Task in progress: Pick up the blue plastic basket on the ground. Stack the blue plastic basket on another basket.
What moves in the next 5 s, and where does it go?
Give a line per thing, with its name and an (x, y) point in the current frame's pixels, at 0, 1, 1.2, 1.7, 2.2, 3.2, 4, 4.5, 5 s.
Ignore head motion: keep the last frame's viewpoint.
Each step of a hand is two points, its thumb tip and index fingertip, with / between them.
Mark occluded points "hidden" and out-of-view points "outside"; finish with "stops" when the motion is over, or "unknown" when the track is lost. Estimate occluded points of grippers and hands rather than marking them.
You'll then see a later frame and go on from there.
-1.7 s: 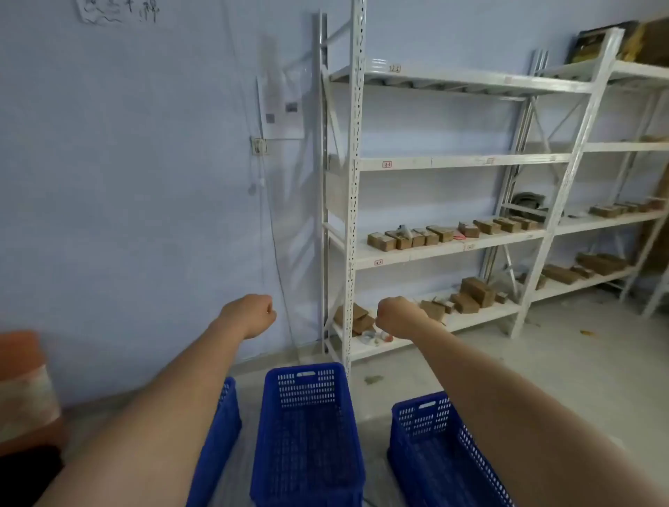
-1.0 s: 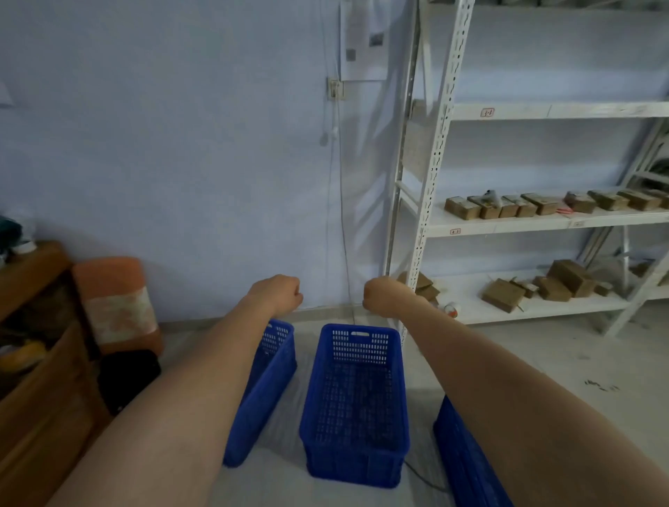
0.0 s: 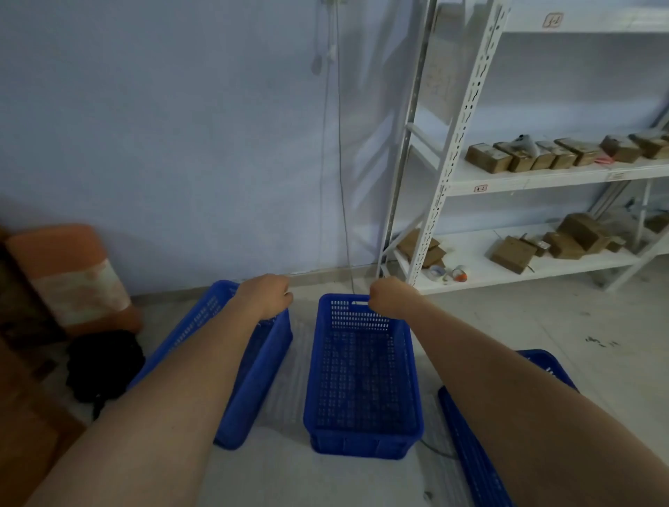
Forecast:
blue plastic basket: (243, 358) (243, 358) (243, 358) (243, 358) (219, 359) (229, 365) (223, 270) (245, 212) (338, 239)
left hand: (290, 290)/(281, 295) (235, 272)/(227, 278) (212, 268)/(205, 272) (171, 295)/(163, 297) (173, 329)/(160, 321) (172, 334)/(166, 337) (139, 228)/(134, 232) (149, 148)/(143, 156) (245, 140)/(232, 142)
right hand: (375, 301)/(379, 306) (313, 283)/(317, 288) (297, 278)/(298, 279) (264, 284)/(264, 286) (259, 327)/(265, 324) (276, 338)/(284, 336) (275, 207)/(282, 207) (314, 141)/(327, 138) (475, 155)/(474, 155)

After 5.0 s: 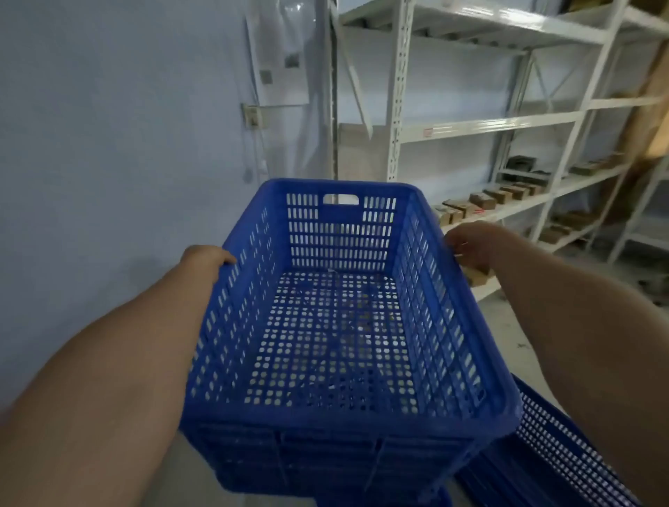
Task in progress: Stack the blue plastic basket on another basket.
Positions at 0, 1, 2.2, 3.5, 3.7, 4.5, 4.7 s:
blue plastic basket: (340, 335) (600, 327) outside outside outside (657, 380) (655, 385)
left hand: (236, 267)/(222, 272) (486, 257)/(473, 258) (566, 327)/(550, 336) (596, 374)/(606, 380) (579, 377)/(590, 384) (554, 401)/(562, 410) (551, 407)/(555, 416)
right hand: (444, 242)/(447, 243) outside outside (649, 310)/(658, 305) (634, 318)/(644, 314) (620, 345)/(623, 342) (616, 348)/(619, 345)

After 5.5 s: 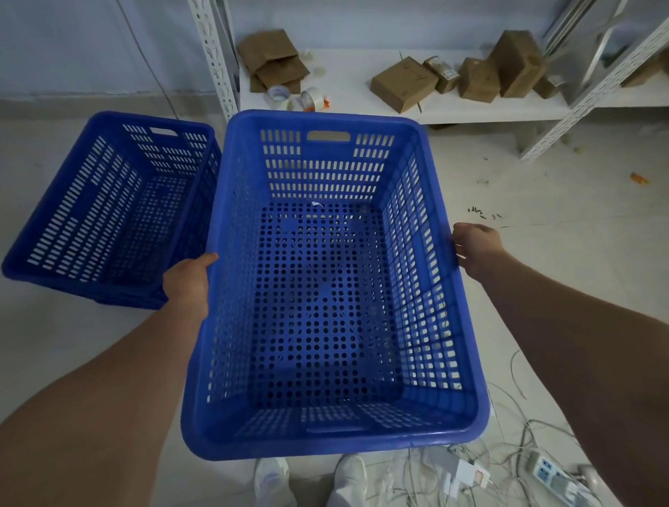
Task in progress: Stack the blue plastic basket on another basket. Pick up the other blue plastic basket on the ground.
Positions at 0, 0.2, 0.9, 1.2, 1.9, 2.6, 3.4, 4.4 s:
blue plastic basket: (330, 284) (330, 283) (327, 287) (328, 286) (411, 248) stops
left hand: (217, 252)/(206, 265) (216, 253)/(209, 266) (212, 260)/(201, 276) (213, 261)/(205, 275) (212, 227)/(202, 240) unknown
right hand: (450, 237)/(451, 230) (448, 239)/(449, 232) (438, 237)/(443, 234) (436, 233)/(440, 233) (429, 201)/(423, 207) outside unknown

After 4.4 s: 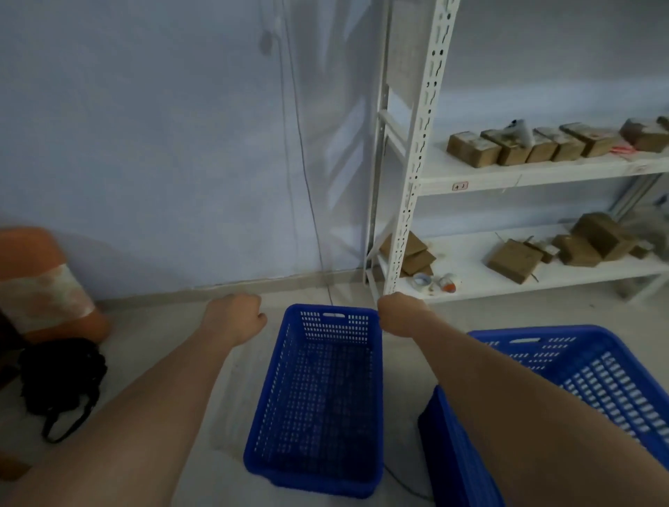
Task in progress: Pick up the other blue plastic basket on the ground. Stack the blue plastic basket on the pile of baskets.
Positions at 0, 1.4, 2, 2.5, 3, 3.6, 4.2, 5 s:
blue plastic basket: (322, 395) (323, 397) (321, 417) (312, 409) (298, 352) (307, 304) outside outside
left hand: (261, 309)/(249, 310) (275, 398)/(259, 384) (262, 402)/(254, 406) (247, 380)/(238, 387) (214, 309)/(199, 320) (172, 190)/(140, 204) (395, 277)/(351, 303) outside
right hand: (382, 316)/(385, 316) (377, 404)/(386, 402) (382, 412)/(390, 410) (388, 397)/(393, 403) (408, 324)/(412, 330) (521, 241)/(543, 258) outside outside

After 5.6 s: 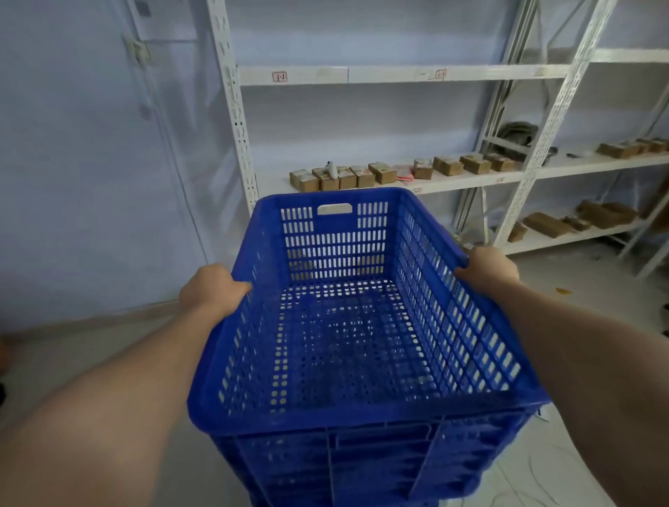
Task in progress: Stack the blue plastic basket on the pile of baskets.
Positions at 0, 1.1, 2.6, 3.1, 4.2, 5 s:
blue plastic basket: (353, 337) (364, 338) (370, 342) (374, 340) (375, 346) (373, 348)
left hand: (246, 284)/(229, 296) (272, 313)/(263, 327) (286, 328)/(281, 339) (290, 329)/(286, 341) (289, 335)/(284, 349) (289, 337)/(278, 349)
right hand: (457, 271)/(470, 272) (450, 294)/(459, 298) (449, 303)/(459, 307) (450, 300)/(460, 304) (453, 305)/(461, 308) (454, 307)/(461, 309)

